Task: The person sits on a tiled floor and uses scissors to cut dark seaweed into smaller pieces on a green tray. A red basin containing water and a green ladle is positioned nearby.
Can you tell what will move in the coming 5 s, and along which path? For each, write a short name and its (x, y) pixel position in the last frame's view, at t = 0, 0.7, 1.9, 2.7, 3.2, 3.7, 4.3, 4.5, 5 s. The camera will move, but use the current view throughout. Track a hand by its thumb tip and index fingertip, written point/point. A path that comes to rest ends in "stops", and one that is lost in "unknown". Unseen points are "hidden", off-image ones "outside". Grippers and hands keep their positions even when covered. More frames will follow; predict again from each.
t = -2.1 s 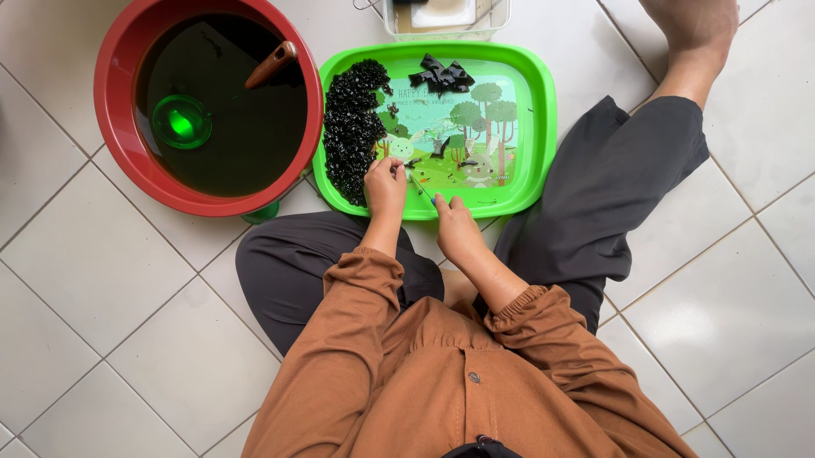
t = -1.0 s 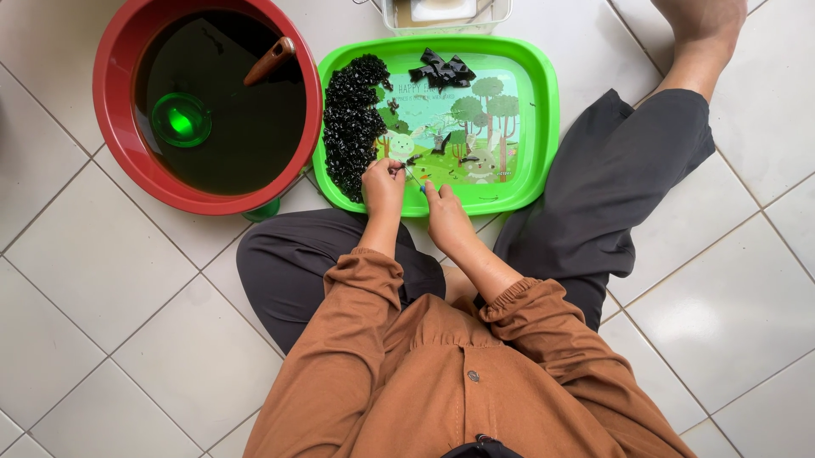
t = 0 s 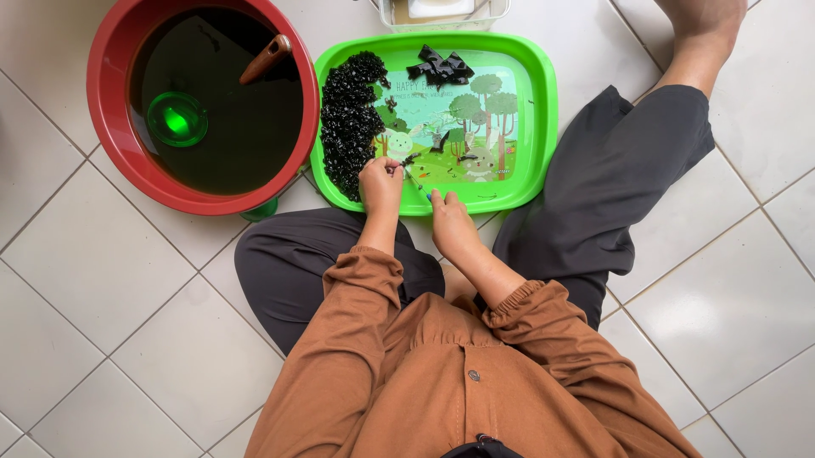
blue-handled knife: (427, 195) (421, 190) (467, 158) (483, 150) (477, 157) (452, 177) (443, 180) (443, 179) (446, 185)
dark seaweed strip: (400, 164) (400, 164) (416, 159) hidden hidden hidden hidden hidden hidden
wide dark seaweed strip: (441, 142) (441, 142) (441, 142) (441, 142) (443, 144) (415, 160) stops
left hand: (399, 171)/(397, 167) (396, 170)/(394, 168) (406, 177)/(422, 175) (378, 173)/(378, 167) (434, 159)/(432, 155) (415, 162)/(415, 154) (415, 163)/(411, 158) stops
right hand: (449, 221)/(438, 192) (442, 219)/(433, 190) (478, 181)/(474, 155) (493, 175)/(490, 146) (484, 178)/(482, 153) (467, 196)/(459, 176) (460, 201)/(452, 178) (459, 201)/(450, 177) (463, 209)/(454, 184)

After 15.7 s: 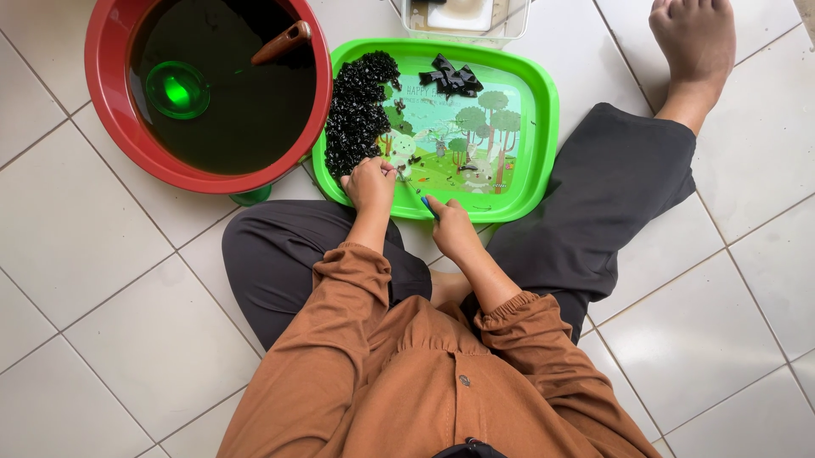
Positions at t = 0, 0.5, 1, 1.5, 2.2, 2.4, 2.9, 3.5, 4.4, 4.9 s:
blue-handled knife: (422, 197) (416, 193) (425, 196) (418, 201) (417, 201) (423, 202) (412, 197) (436, 188) (513, 151) (521, 153)
left hand: (391, 175)/(391, 174) (391, 176)/(389, 175) (392, 177)/(389, 175) (390, 179)/(389, 178) (390, 177)/(388, 177) (388, 178)/(387, 176) (388, 178)/(387, 177) (385, 170)/(384, 163) (436, 208)/(442, 201) (466, 181)/(474, 165)
right hand: (439, 220)/(430, 200) (432, 216)/(423, 193) (441, 218)/(432, 196) (435, 222)/(426, 202) (435, 221)/(425, 202) (438, 225)/(431, 204) (425, 218)/(418, 197) (445, 214)/(443, 193) (517, 188)/(520, 162) (523, 187)/(527, 164)

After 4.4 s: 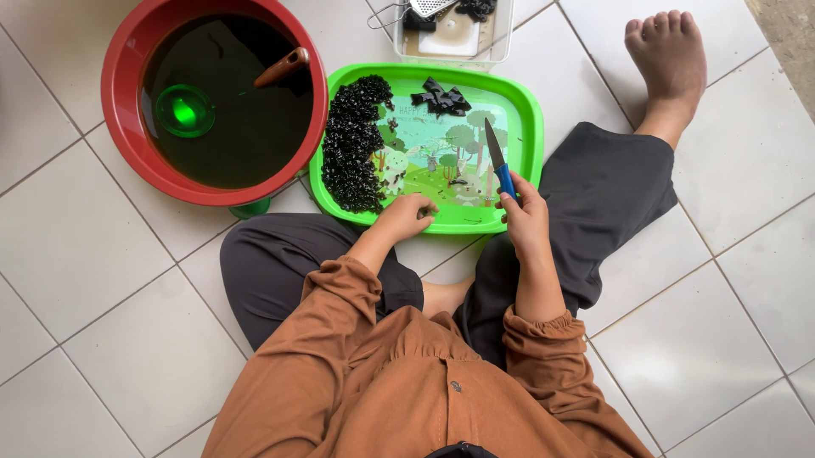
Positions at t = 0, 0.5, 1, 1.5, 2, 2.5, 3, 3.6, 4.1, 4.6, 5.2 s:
blue-handled knife: (499, 162) (508, 164) (448, 202) (428, 199) (433, 205) (429, 203) (429, 202) (433, 207) (426, 201) stops
short dark seaweed strip: (457, 182) (461, 183) (413, 179) (407, 184) stops
left hand: (428, 218)/(435, 212) (458, 193)/(465, 178) (416, 183)/(413, 179) (410, 188)/(407, 185) (410, 187)/(406, 185) (410, 187)/(405, 185) (408, 188)/(404, 183) stops
right hand: (504, 196)/(507, 172) (511, 197)/(514, 175) (465, 228)/(449, 199) (448, 224)/(433, 199) (453, 229)/(438, 204) (446, 225)/(432, 200) (447, 225)/(433, 199) (452, 231)/(437, 206) (443, 225)/(429, 200) stops

